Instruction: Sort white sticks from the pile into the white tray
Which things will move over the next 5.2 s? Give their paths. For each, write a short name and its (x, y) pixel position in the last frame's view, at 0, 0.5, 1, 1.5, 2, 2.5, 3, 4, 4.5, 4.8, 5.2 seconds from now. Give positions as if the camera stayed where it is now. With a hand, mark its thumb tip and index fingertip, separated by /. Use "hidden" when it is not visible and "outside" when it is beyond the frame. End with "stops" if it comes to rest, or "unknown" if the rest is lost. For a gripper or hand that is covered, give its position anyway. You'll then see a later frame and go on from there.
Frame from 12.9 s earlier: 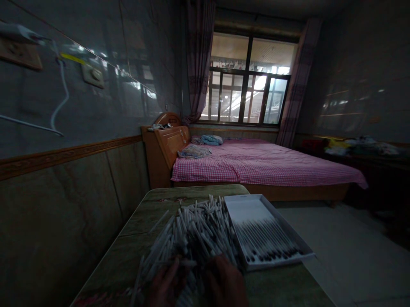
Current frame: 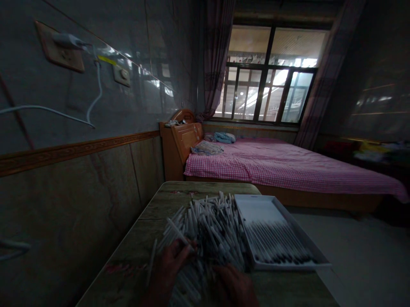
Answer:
white stick: (180, 235) (193, 261) (169, 243) (169, 243) (180, 249) (181, 250) (183, 253) (186, 255) (188, 255) stops
left hand: (193, 243)/(192, 244) (204, 265)/(203, 266) (185, 242)/(182, 238) (183, 239)/(181, 239) (196, 249)/(192, 247) (199, 250)/(195, 249) (197, 253)/(195, 253) (202, 255)/(200, 258) (202, 258)/(201, 262) stops
right hand: (219, 282)/(210, 272) (215, 269)/(214, 274) (203, 242)/(200, 246) (205, 244)/(201, 245) (208, 256)/(208, 255) (209, 259)/(207, 258) (210, 259)/(207, 261) (211, 264)/(208, 270) (211, 269)/(208, 275) (210, 267)/(207, 274) (210, 268)/(207, 279)

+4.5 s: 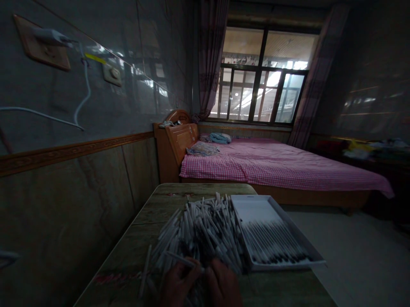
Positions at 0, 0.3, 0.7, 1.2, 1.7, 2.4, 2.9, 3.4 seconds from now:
white stick: (184, 260) (185, 261) (187, 259) (194, 253) (195, 269) (207, 263) (208, 258) (210, 253)
left hand: (199, 263)/(198, 267) (200, 263)/(197, 268) (201, 263)/(199, 269) (194, 261)/(195, 255) (157, 276)/(164, 275) (153, 262)/(158, 256) (150, 274)/(154, 267) (178, 252)/(183, 247)
right hand: (208, 273)/(205, 280) (207, 272)/(204, 279) (207, 272)/(204, 284) (208, 261)/(210, 280) (208, 278)/(215, 287) (220, 276)/(214, 279) unknown

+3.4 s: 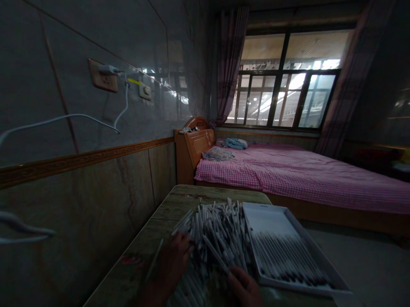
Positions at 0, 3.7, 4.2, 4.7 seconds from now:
right hand: (229, 273)/(223, 273) (226, 278)/(225, 287) (262, 228)/(261, 233) (255, 226)/(253, 229)

